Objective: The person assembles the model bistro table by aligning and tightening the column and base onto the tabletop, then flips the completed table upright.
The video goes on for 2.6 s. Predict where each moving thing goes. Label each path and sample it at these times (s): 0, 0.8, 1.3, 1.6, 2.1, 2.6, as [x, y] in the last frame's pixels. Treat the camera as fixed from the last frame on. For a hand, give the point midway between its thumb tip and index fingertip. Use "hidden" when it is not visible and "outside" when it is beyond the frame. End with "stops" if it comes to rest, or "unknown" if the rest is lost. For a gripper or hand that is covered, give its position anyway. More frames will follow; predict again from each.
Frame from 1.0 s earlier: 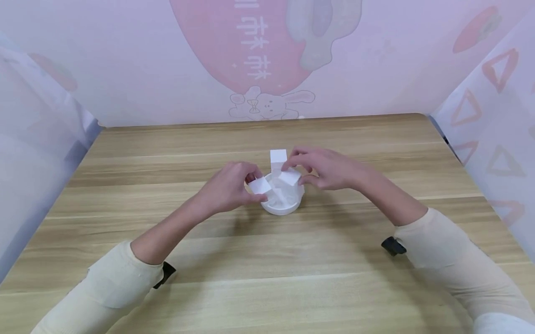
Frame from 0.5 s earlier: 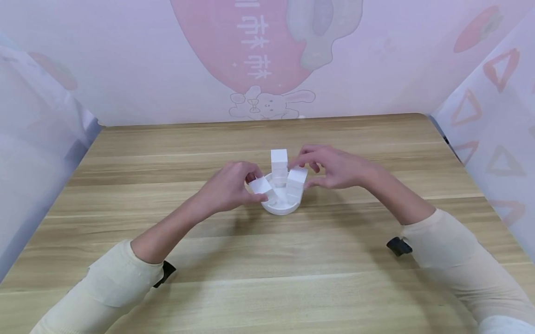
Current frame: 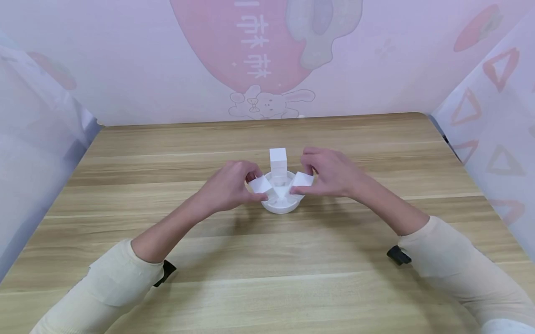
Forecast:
white round model table: [281, 194] [281, 194] [282, 194] [282, 194] [282, 193] [283, 180]
white square table leg: [301, 184] [298, 188] [300, 187] [300, 187] [300, 187] [300, 167]
left hand: [254, 192] [253, 190] [253, 190] [256, 191] [260, 193] [258, 179]

